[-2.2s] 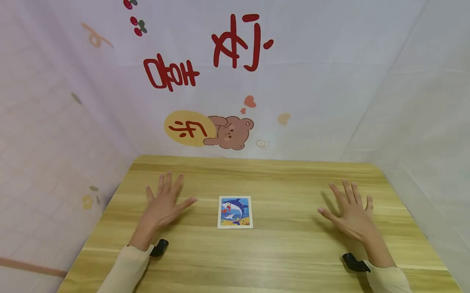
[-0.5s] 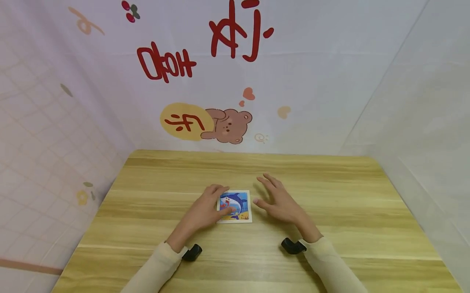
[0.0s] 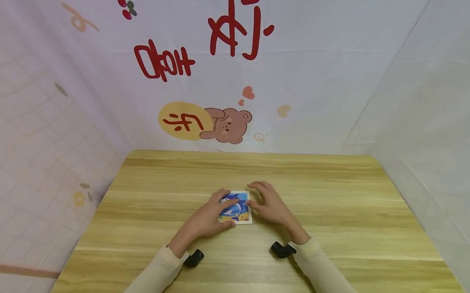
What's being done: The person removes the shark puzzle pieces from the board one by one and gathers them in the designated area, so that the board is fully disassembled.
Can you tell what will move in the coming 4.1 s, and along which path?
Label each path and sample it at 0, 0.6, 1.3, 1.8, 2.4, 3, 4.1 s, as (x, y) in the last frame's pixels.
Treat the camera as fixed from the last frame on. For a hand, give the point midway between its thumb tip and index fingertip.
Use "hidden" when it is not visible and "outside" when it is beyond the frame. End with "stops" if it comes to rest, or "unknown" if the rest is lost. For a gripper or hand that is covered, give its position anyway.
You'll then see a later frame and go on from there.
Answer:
light blue puzzle piece: (243, 197) (243, 197) (243, 197) (245, 197) (246, 196) (250, 195) (295, 178)
right hand: (247, 196) (247, 201) (247, 202) (247, 200) (248, 199) (251, 196) (297, 177)

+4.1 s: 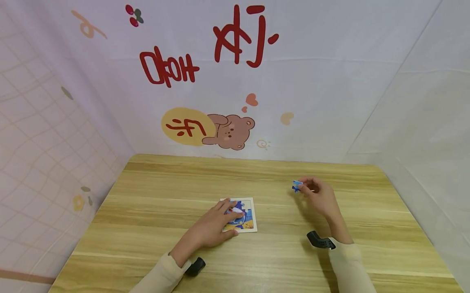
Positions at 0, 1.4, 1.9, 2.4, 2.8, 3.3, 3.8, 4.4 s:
white shark puzzle board: (238, 215) (238, 215) (239, 214) (239, 213) (239, 212) (244, 212) stops
light blue puzzle piece: (297, 186) (330, 194) stops
right hand: (300, 185) (334, 191) (332, 191) (332, 188) (327, 185) (310, 184) (292, 186) (272, 193)

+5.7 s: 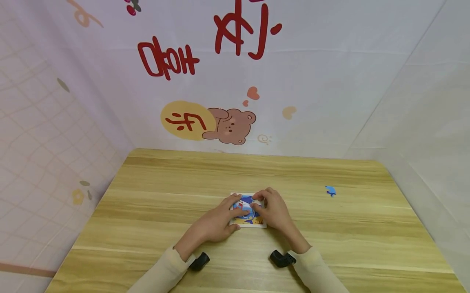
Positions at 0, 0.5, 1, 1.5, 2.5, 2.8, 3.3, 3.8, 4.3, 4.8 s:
dark blue shark-fin puzzle piece: (248, 199) (249, 200) (250, 199) (267, 189) (304, 183) (311, 185) (318, 187) stops
right hand: (252, 204) (252, 203) (254, 202) (272, 191) (310, 183) (317, 184) (324, 185) (322, 185) (321, 186) (318, 183)

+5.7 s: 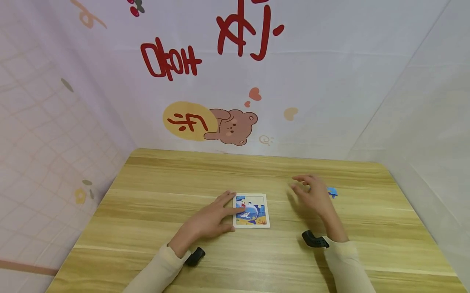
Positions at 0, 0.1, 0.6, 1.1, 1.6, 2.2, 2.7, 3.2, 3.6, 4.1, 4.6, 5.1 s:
blue and white shark-nose puzzle piece: (241, 199) (241, 199) (241, 199) (241, 199) (241, 199) (245, 201) (246, 200) (246, 200) (253, 198) (271, 190) (285, 187) (297, 186)
right hand: (294, 183) (291, 184) (273, 190) (258, 199) (251, 207) (249, 208) (249, 207) (249, 202) (257, 198) (274, 190) (288, 187) (300, 184)

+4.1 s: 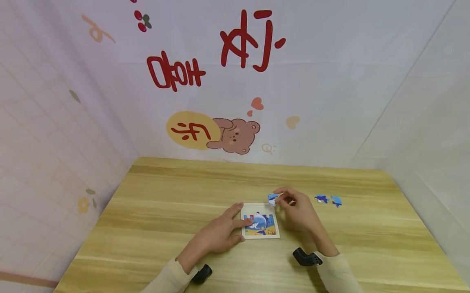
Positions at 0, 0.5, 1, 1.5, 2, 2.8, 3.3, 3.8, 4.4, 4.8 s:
blue and white shark-nose puzzle piece: (274, 199) (288, 195) (300, 194) (306, 194) stops
right hand: (277, 198) (291, 195) (303, 192) (309, 193) (309, 196) (310, 195) (299, 195) (282, 204) (271, 216) (269, 219)

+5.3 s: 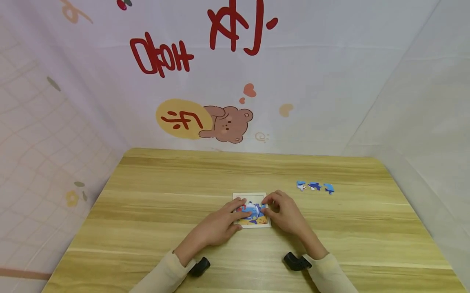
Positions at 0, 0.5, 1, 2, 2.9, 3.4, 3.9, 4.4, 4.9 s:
blue and white shark-body puzzle piece: (261, 209) (262, 207) (273, 202) (311, 192) (332, 198) stops
right hand: (263, 209) (263, 209) (277, 203) (316, 193) (338, 197) (337, 197) (337, 198) (337, 196) (331, 188)

